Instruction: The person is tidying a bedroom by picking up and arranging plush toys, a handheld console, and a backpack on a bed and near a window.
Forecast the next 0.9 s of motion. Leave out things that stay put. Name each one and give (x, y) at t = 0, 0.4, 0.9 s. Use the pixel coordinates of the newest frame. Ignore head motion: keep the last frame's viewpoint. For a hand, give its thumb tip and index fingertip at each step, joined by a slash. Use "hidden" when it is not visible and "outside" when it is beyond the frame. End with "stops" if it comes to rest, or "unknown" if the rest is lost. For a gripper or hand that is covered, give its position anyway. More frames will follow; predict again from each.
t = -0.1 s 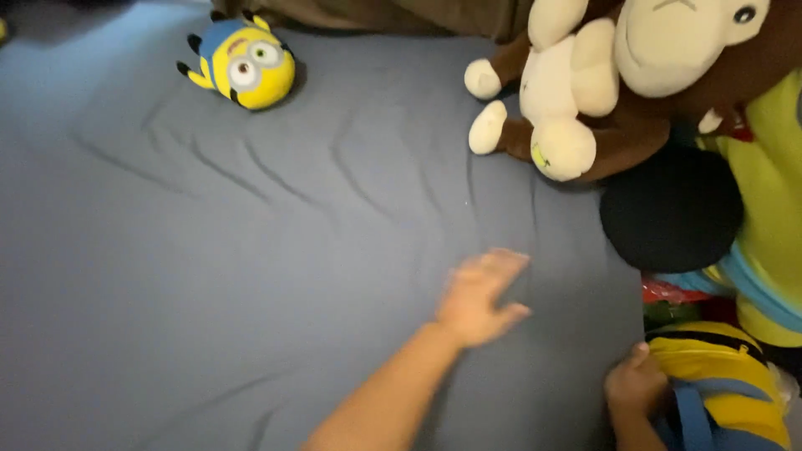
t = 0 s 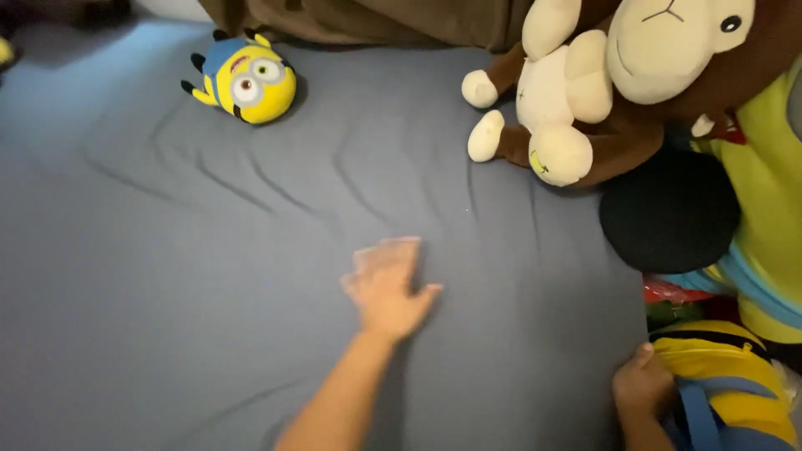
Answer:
yellow and blue backpack: (723, 386) (708, 367) (695, 309)
left hand: (437, 290)/(415, 242) (430, 312)/(362, 258) (425, 324)/(366, 273)
right hand: (650, 346)/(636, 366) (618, 309)/(642, 298) (534, 231)/(576, 211)

